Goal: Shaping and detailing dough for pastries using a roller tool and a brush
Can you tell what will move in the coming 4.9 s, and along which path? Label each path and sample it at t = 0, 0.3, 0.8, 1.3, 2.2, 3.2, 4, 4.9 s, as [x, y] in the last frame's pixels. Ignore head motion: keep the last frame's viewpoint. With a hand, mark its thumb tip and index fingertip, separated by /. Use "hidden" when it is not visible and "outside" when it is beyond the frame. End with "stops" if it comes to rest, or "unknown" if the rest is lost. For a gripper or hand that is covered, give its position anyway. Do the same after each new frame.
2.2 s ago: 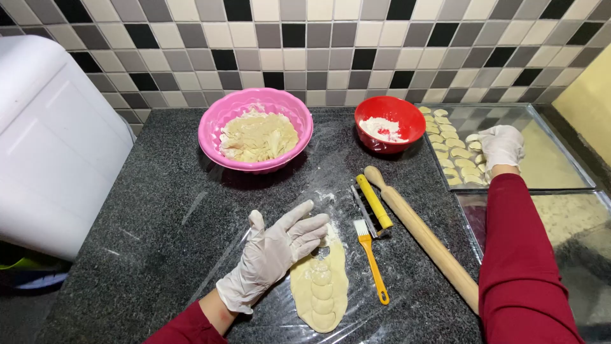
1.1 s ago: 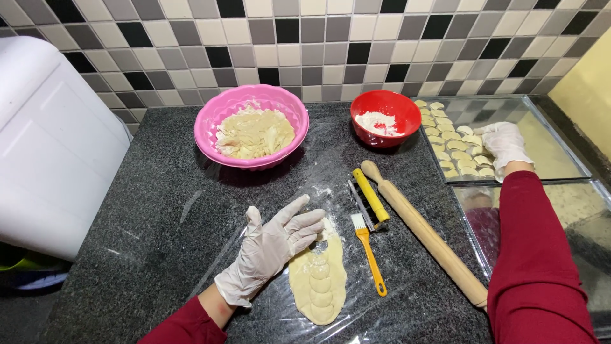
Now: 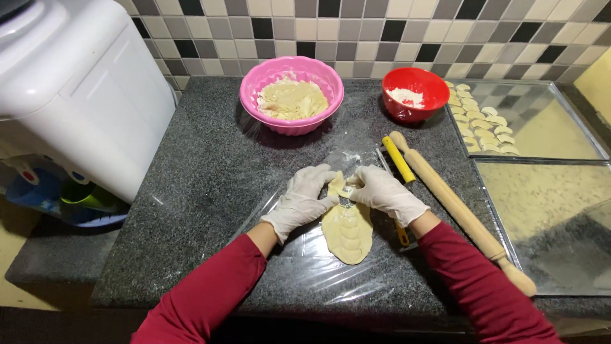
left hand: [341, 198]/[336, 176] [341, 191]/[340, 172] [340, 189]/[340, 172] [337, 193]/[343, 175] [339, 197]/[343, 185] [338, 191]/[343, 186] [333, 188]/[328, 188] [344, 229]/[332, 182]
right hand: [348, 196]/[353, 189] [348, 187]/[347, 177] [345, 193]/[348, 185] [347, 196]/[345, 191] [340, 200]/[339, 183] [344, 192]/[340, 190] [338, 190]/[340, 187] [347, 219]/[331, 192]

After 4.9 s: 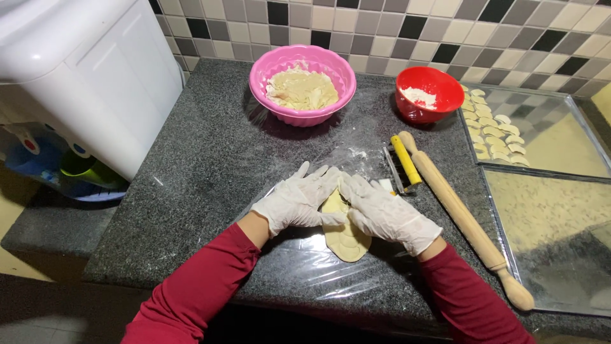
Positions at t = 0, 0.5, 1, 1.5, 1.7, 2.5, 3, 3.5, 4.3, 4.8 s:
left hand: [347, 224]/[339, 175] [345, 226]/[337, 172] [348, 196]/[341, 176] [351, 186]/[350, 178] [354, 188]/[350, 176] [357, 191]/[352, 174] [350, 184]/[359, 175] [352, 180]/[359, 176] [359, 186]/[350, 186] [347, 190]/[342, 179]
right hand: [351, 213]/[337, 185] [346, 217]/[336, 180] [349, 189]/[343, 175] [342, 191]/[344, 179] [345, 185]/[343, 177] [350, 180]/[348, 178] [353, 196]/[354, 190] [356, 191]/[355, 183] [363, 189]/[360, 185] [348, 187]/[352, 181]

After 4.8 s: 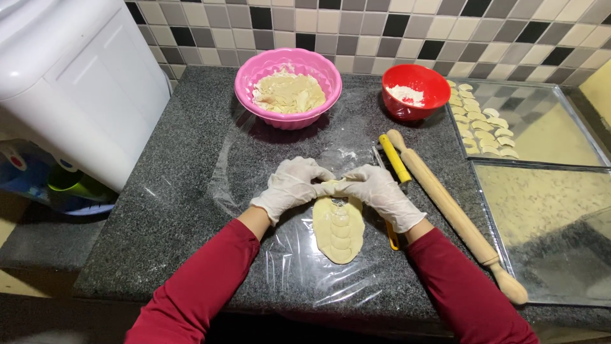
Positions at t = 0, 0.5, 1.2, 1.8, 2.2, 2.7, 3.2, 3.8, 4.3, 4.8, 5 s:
left hand: [335, 191]/[330, 181] [338, 188]/[340, 177] [340, 188]/[338, 179] [337, 179]/[338, 178] [341, 187]/[341, 182] [338, 181]/[337, 174] [337, 189]/[341, 176] [342, 194]/[333, 189] [338, 188]/[334, 189] stops
right hand: [337, 189]/[341, 182] [337, 187]/[336, 180] [339, 194]/[333, 185] [336, 182]/[333, 180] [329, 190]/[332, 189] [330, 193]/[331, 186] [336, 191]/[338, 178] [337, 189]/[336, 183] [324, 195]/[327, 185] [336, 197]/[337, 188] [337, 196]/[337, 186]

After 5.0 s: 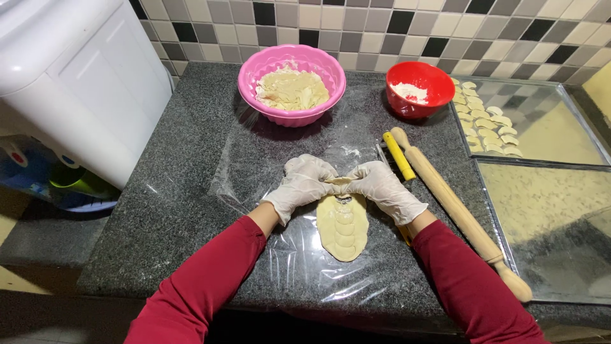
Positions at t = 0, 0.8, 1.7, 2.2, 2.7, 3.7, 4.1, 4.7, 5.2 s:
left hand: [341, 190]/[340, 188] [342, 175]/[341, 183] [342, 173]/[341, 180] [331, 181]/[329, 183] [331, 181]/[330, 182] [337, 178]/[335, 182] stops
right hand: [341, 193]/[341, 184] [335, 182]/[335, 177] [333, 189]/[338, 183] [338, 182]/[339, 179] [333, 199]/[336, 191] [337, 181]/[335, 175] [337, 187]/[342, 184] [333, 194]/[337, 189] [339, 195]/[341, 187]

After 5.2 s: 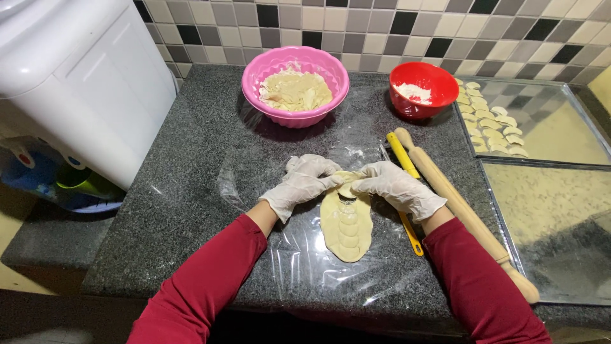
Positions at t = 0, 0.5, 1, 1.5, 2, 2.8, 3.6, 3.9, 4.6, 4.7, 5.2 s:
left hand: [344, 178]/[337, 185] [344, 192]/[341, 187] [349, 191]/[345, 185] [346, 178]/[344, 179] [346, 176]/[344, 179] [343, 174]/[344, 179] [336, 208]/[346, 181] [337, 214]/[344, 179] [320, 190]/[331, 163] stops
right hand: [343, 195]/[345, 187] [342, 196]/[346, 185] [338, 193]/[344, 184] [344, 178]/[346, 177] [348, 177]/[348, 175] [333, 194]/[336, 188] [361, 204]/[336, 190] [358, 199]/[332, 172] [336, 208]/[327, 182] [333, 205]/[329, 171] [328, 214]/[330, 173]

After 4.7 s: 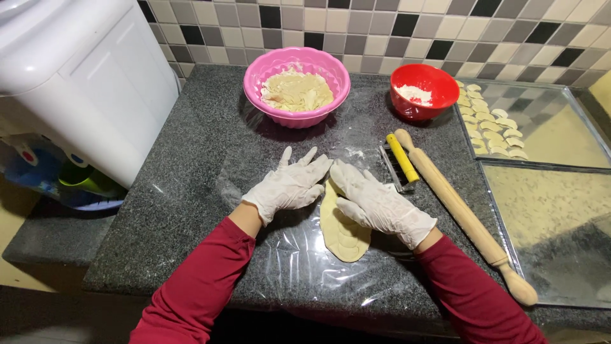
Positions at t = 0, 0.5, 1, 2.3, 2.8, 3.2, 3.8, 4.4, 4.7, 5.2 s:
yellow-handled metal dough cutter: [399, 161] [399, 161] [399, 161] [399, 161] [399, 161] [394, 157] [345, 164] [328, 166] stops
left hand: [321, 191]/[332, 163] [322, 186]/[331, 160] [349, 209]/[356, 170] [352, 219]/[361, 179] [346, 218]/[354, 187] [340, 191]/[349, 155] [331, 167]/[335, 136] [332, 167]/[336, 155] [331, 168]/[335, 155] [339, 171]/[347, 158]
right hand: [332, 204]/[329, 170] [328, 213]/[330, 173] [366, 155]/[362, 138] [401, 146]/[403, 139] [403, 149]/[404, 143] [385, 157]/[399, 142] [352, 147]/[352, 140] [343, 153]/[339, 156] [333, 162]/[330, 154] [324, 157]/[325, 145]

